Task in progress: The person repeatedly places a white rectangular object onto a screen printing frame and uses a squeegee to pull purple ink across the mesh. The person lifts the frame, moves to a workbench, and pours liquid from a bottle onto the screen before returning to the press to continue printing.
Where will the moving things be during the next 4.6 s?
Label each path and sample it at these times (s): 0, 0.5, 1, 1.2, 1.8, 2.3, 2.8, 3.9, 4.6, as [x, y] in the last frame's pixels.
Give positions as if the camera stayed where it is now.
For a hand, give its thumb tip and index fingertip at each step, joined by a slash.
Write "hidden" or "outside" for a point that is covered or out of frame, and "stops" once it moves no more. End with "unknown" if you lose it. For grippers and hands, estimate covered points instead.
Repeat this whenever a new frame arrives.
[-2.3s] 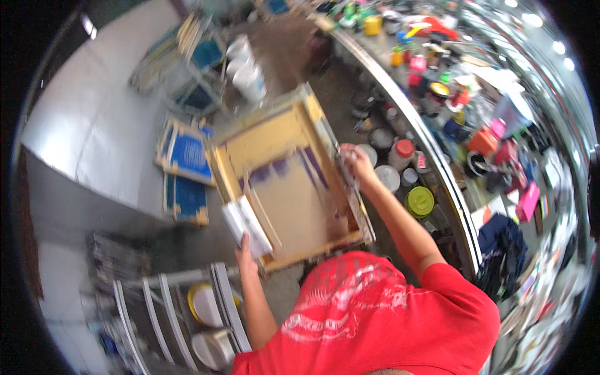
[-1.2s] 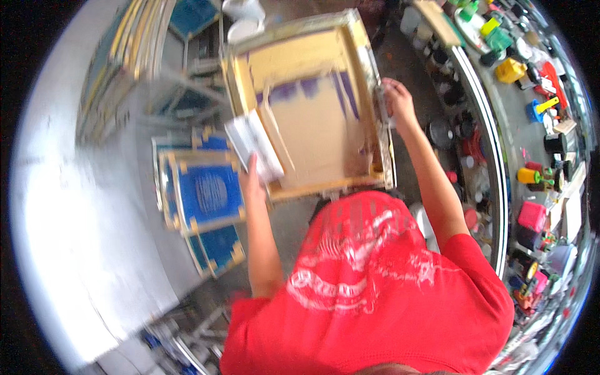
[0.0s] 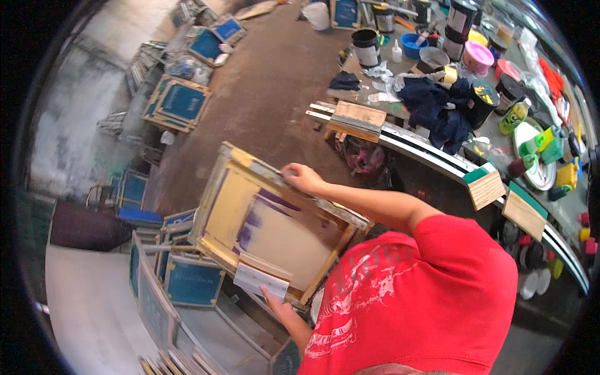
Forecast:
wooden screen printing frame: [277, 230] [220, 166] [241, 100] [255, 75] [301, 41] [342, 33] [358, 37] [362, 42] [362, 42]
metal-handled squeegee: [262, 279] [205, 208] [204, 120] [221, 90] [273, 36] [322, 22] [342, 22] [348, 22] [368, 29]
clear plastic bottle with white cap: hidden hidden hidden hidden outside outside outside [382, 2] [334, 24]
left hand: [265, 286]/[267, 282] [221, 221]/[207, 214] [200, 118]/[206, 126] [216, 88]/[221, 95] [269, 35]/[272, 41] [317, 20]/[319, 26] [339, 19]/[340, 25] [343, 24]/[343, 24] [360, 30]/[364, 29]
right hand: [291, 179]/[287, 172] [227, 125]/[221, 126] [258, 74]/[256, 74] [272, 55]/[271, 55] [313, 34]/[315, 34] [349, 29]/[352, 30] [365, 35]/[368, 37] [391, 9]/[399, 11] [334, 36]/[342, 38]

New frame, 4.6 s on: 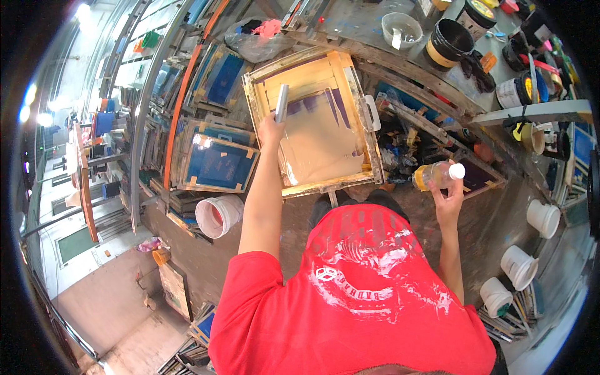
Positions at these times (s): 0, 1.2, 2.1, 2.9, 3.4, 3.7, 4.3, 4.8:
metal-handled squeegee: [281, 105] [323, 113] [315, 154] [290, 153] [314, 141] [285, 151] [300, 148] [315, 149]
clear plastic bottle with white cap: [437, 175] [443, 170] [438, 166] [409, 151] [377, 159] [380, 156] [374, 159] [384, 158]
left hand: [284, 122]/[277, 114] [307, 111]/[319, 106] [303, 165]/[305, 154] [299, 168]/[292, 162] [321, 157]/[315, 159] [293, 164]/[287, 164] [310, 162]/[304, 161] [321, 160]/[318, 158]
right hand: [430, 181]/[448, 161] [436, 175]/[455, 154] [433, 171]/[450, 151] [400, 156]/[410, 128] [378, 168]/[373, 147] [375, 168]/[371, 155] [374, 168]/[366, 147] [384, 169]/[380, 144]

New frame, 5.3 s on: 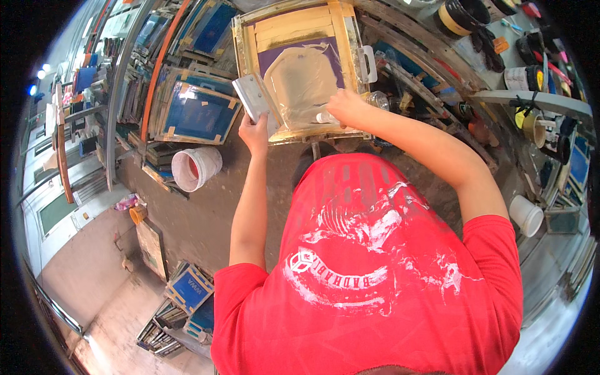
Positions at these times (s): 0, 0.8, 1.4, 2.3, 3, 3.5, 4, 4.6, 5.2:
wooden screen printing frame: [302, 73] [302, 73] [302, 73] [299, 73] [268, 84] [170, 65] outside hidden hidden
metal-handled squeegee: [256, 101] [323, 86] [308, 91] [260, 97] [224, 115] [138, 114] [124, 24] hidden hidden
clear plastic bottle with white cap: [354, 108] [408, 44] outside outside outside outside outside outside hidden
left hand: [263, 112]/[258, 110] [326, 103]/[320, 102] [306, 113]/[301, 106] [261, 101]/[257, 103] [220, 115]/[226, 117] [130, 119]/[138, 118] [114, 29]/[126, 27] unknown
right hand: [346, 125]/[342, 113] [395, 55]/[414, 24] outside [375, 53]/[378, 46] [340, 61]/[340, 58] [210, 31]/[211, 29] outside unknown

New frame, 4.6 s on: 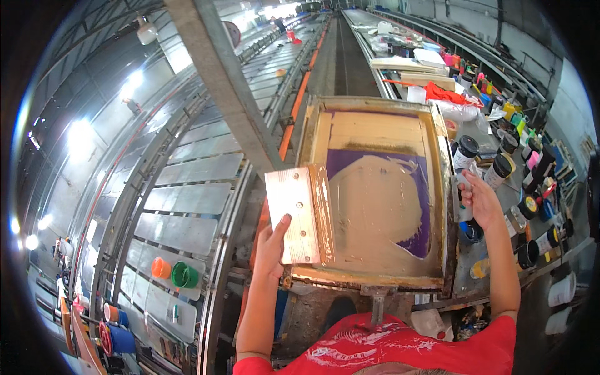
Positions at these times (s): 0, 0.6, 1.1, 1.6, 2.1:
wooden screen printing frame: [373, 195] [353, 100] [344, 76] [317, 62] [303, 55]
metal-handled squeegee: [298, 215] [306, 115] [308, 88] [279, 76] [266, 62]
left hand: [286, 216]/[293, 218] [299, 113]/[302, 120] [303, 85]/[303, 92] [276, 72]/[274, 79] [268, 57]/[261, 65]
right hand: [468, 175]/[462, 172] [412, 92]/[412, 93] [386, 69]/[385, 69] [337, 50]/[336, 51] [319, 37]/[318, 39]

